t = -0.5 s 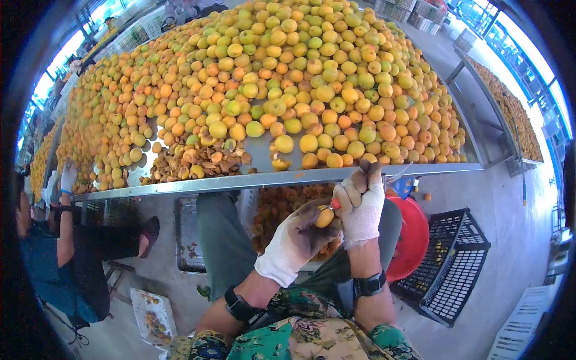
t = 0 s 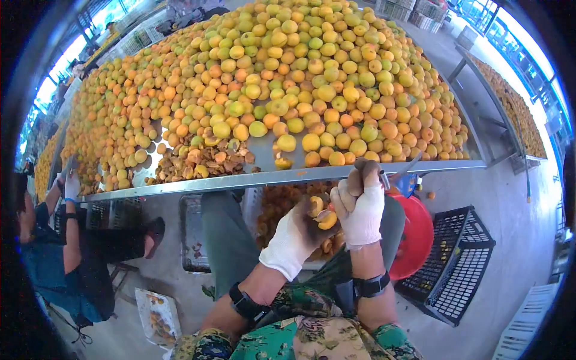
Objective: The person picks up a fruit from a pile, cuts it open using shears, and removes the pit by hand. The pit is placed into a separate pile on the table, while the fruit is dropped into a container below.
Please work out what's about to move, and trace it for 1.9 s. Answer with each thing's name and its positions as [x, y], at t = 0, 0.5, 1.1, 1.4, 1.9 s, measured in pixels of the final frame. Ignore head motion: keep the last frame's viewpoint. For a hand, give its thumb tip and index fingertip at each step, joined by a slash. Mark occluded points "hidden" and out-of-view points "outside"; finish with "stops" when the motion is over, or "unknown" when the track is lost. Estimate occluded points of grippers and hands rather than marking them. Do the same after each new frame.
metal shears with red wrap: [383, 180] [382, 187] [361, 142] [350, 127] [346, 118]
orange apricot: [323, 214] [313, 203] [306, 170] [294, 163] [287, 157]
left hand: [332, 220]/[325, 204] [317, 213]/[315, 198] [317, 177]/[312, 163] [309, 178]/[300, 159] [293, 162]/[293, 151]
right hand: [379, 162]/[360, 167] [372, 162]/[360, 161] [345, 120]/[341, 124] [344, 108]/[338, 124] [329, 100]/[325, 110]

